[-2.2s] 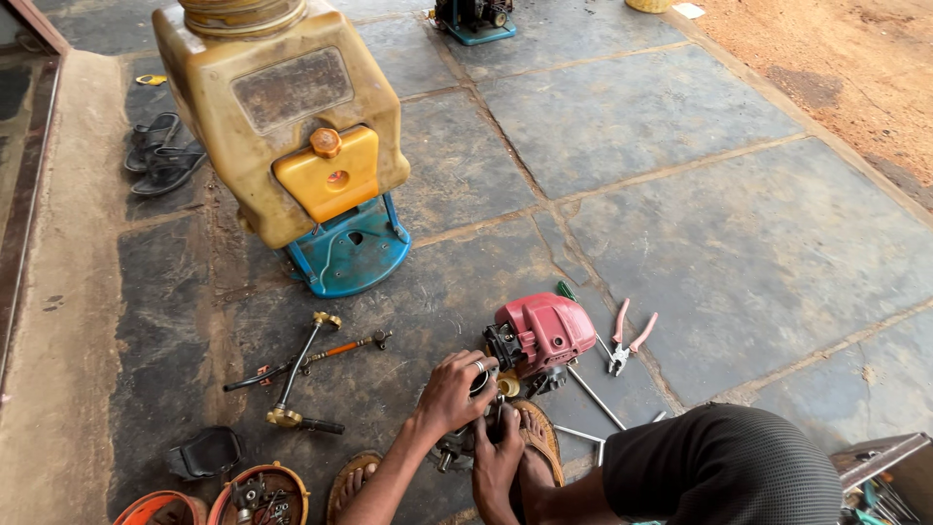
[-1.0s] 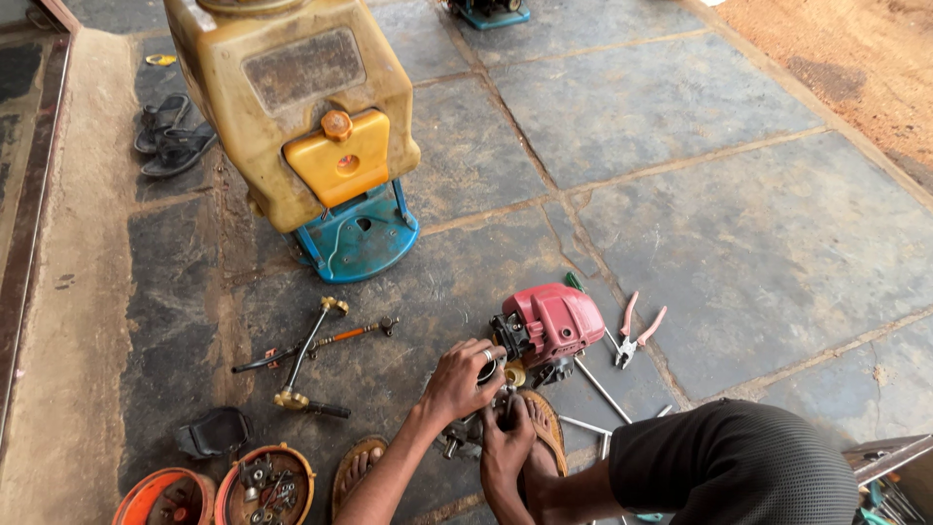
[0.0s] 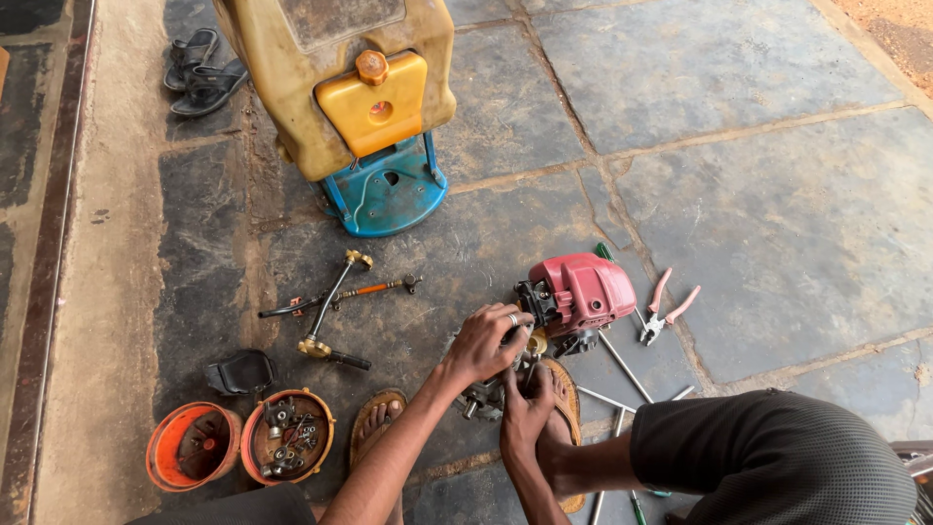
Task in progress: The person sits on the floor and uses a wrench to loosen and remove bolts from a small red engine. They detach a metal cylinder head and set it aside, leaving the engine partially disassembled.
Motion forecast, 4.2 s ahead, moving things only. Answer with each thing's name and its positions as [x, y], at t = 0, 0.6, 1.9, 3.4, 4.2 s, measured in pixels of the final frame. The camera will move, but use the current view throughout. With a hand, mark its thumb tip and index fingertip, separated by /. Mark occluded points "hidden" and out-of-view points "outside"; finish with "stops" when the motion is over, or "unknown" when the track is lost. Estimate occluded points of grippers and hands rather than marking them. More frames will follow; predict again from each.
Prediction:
metal cylinder head: [515, 334] [511, 336] [512, 338] [522, 332] [513, 312]
left hand: [524, 331]/[525, 323] [503, 307]/[523, 315] [504, 310]/[522, 324] [532, 333]/[534, 326] [517, 309]/[520, 307]
right hand: [510, 372]/[520, 366] [505, 370]/[516, 365] [512, 374]/[519, 371] [579, 352]/[569, 355] [540, 365]/[542, 352]

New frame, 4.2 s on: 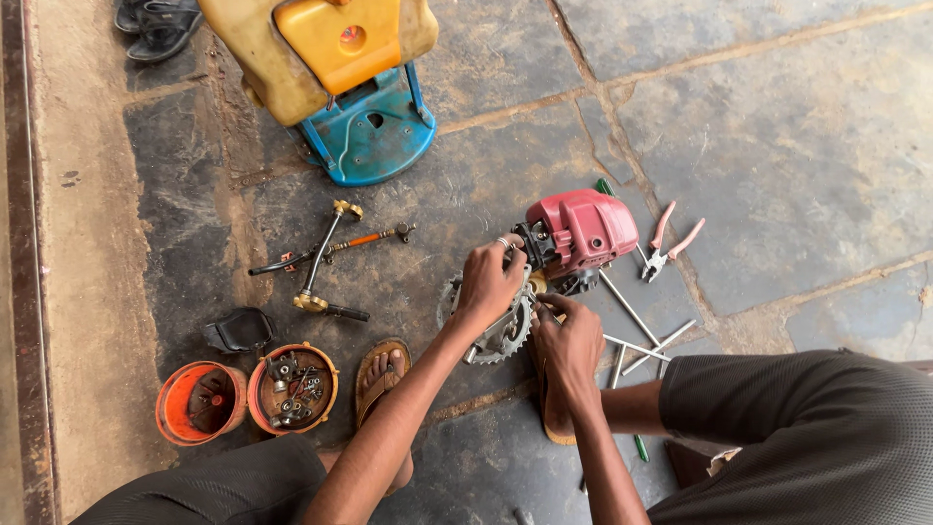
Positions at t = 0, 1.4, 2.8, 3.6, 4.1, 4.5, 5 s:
small steel wrench: hidden hidden hidden hidden [559, 303] [546, 321] [549, 315]
metal pump housing with toothed gear: [487, 316] [494, 310] [509, 309] [500, 321] [493, 324] [485, 319] [483, 317]
metal cylinder head: [510, 257] [527, 260] [530, 258] [520, 279] [526, 274] [527, 274] hidden
left hand: [514, 253]/[518, 251] [546, 267]/[525, 248] [548, 268]/[533, 249] [539, 292]/[529, 284] [542, 266]/[521, 278] [547, 263]/[519, 275] [548, 273]/[519, 266]
right hand: [539, 309]/[542, 296] [552, 295]/[553, 284] [560, 298]/[552, 274] [533, 271]/[540, 282] [567, 304]/[569, 300] [551, 317]/[551, 309] [533, 324]/[527, 311]

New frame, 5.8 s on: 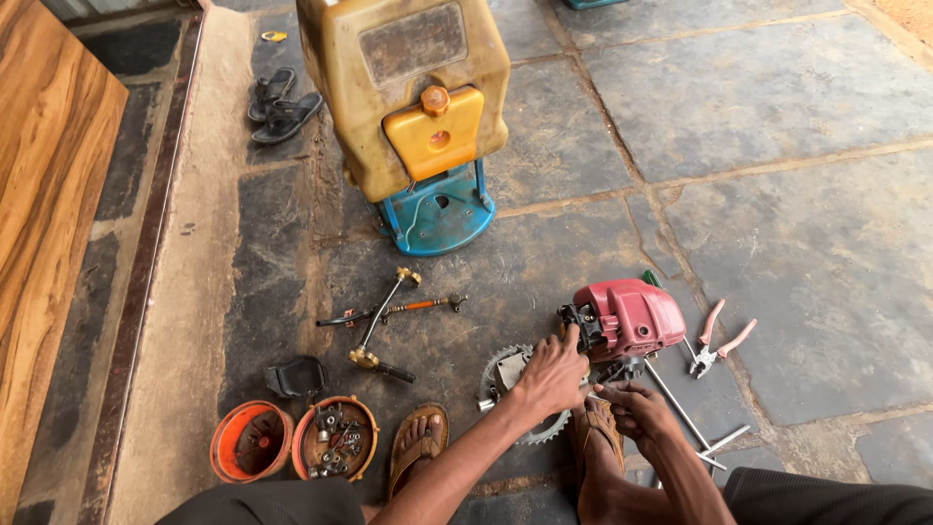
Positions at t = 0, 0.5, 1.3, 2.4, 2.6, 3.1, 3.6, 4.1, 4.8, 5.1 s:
small steel wrench: [595, 391] [595, 386] [577, 422] [587, 422] [574, 419] [578, 414] [591, 396] [605, 402] [567, 430] [570, 426]
left hand: [575, 386]/[561, 374] [574, 395]/[561, 381] [566, 392]/[567, 368] [586, 348]/[556, 373] [586, 347]/[558, 370] [587, 352]/[555, 372] [582, 356]/[554, 375] [590, 357]/[559, 374] [586, 362]/[566, 369] [584, 362]/[572, 366]
right hand: [602, 390]/[606, 392] [608, 374]/[609, 377] [586, 436]/[580, 419] [607, 442]/[596, 430] [582, 437]/[578, 421] [592, 426]/[600, 398] [605, 386]/[610, 388] [631, 402]/[636, 403] [574, 452]/[566, 443] [577, 443]/[572, 432]

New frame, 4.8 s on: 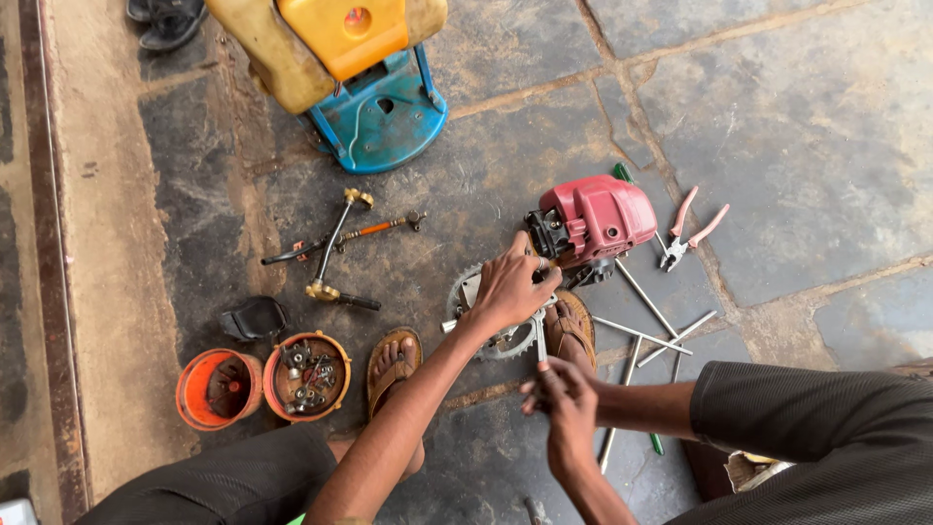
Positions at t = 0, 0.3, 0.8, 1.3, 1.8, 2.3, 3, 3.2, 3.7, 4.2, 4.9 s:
small steel wrench: [541, 343] [543, 339] [571, 305] [559, 304] [547, 334] stops
right hand: [548, 364]/[540, 354] [550, 355]/[545, 344] [594, 293]/[587, 298] [559, 304]/[555, 300] [546, 311]/[550, 308] [546, 307]/[549, 305] [549, 303]/[548, 309] [545, 310]/[549, 303] stops

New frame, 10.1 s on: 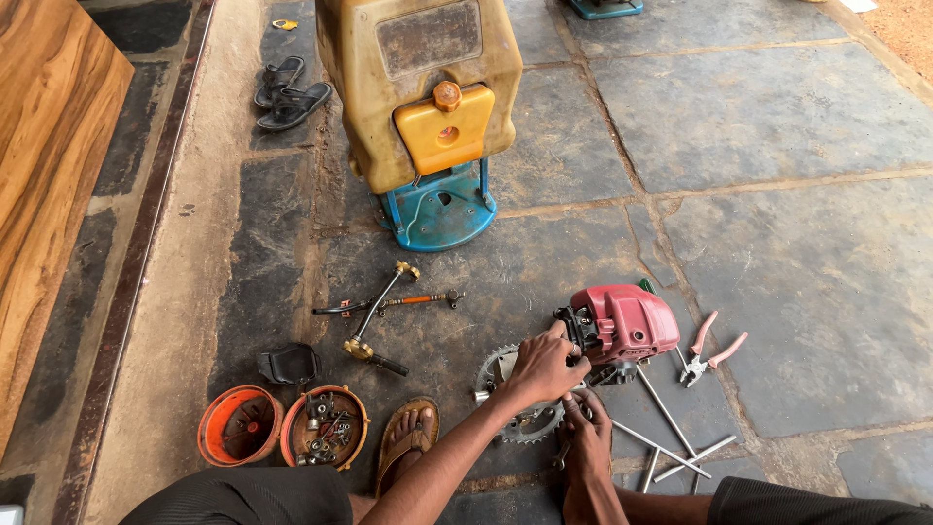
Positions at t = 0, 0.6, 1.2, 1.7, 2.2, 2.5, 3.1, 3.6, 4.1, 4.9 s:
metal cylinder head: [573, 360] [573, 360] [572, 360] [572, 360] [572, 360] [572, 361] [573, 361] [572, 362] [581, 365] [568, 330]
left hand: [584, 363]/[564, 368] [583, 364]/[561, 369] [583, 364]/[559, 370] [582, 363]/[562, 369] [584, 364]/[560, 369] [583, 365]/[559, 371] [585, 365]/[565, 370] [584, 366]/[562, 371] [577, 386]/[588, 367] [574, 326]/[575, 335]
right hand: [565, 397]/[565, 398] [563, 400]/[568, 399] [565, 395]/[566, 395] [567, 395]/[567, 395] [564, 400]/[567, 399] [565, 396]/[565, 397] [566, 398]/[563, 397] [592, 393]/[592, 387] [592, 370]/[598, 365] [598, 389]/[597, 386]

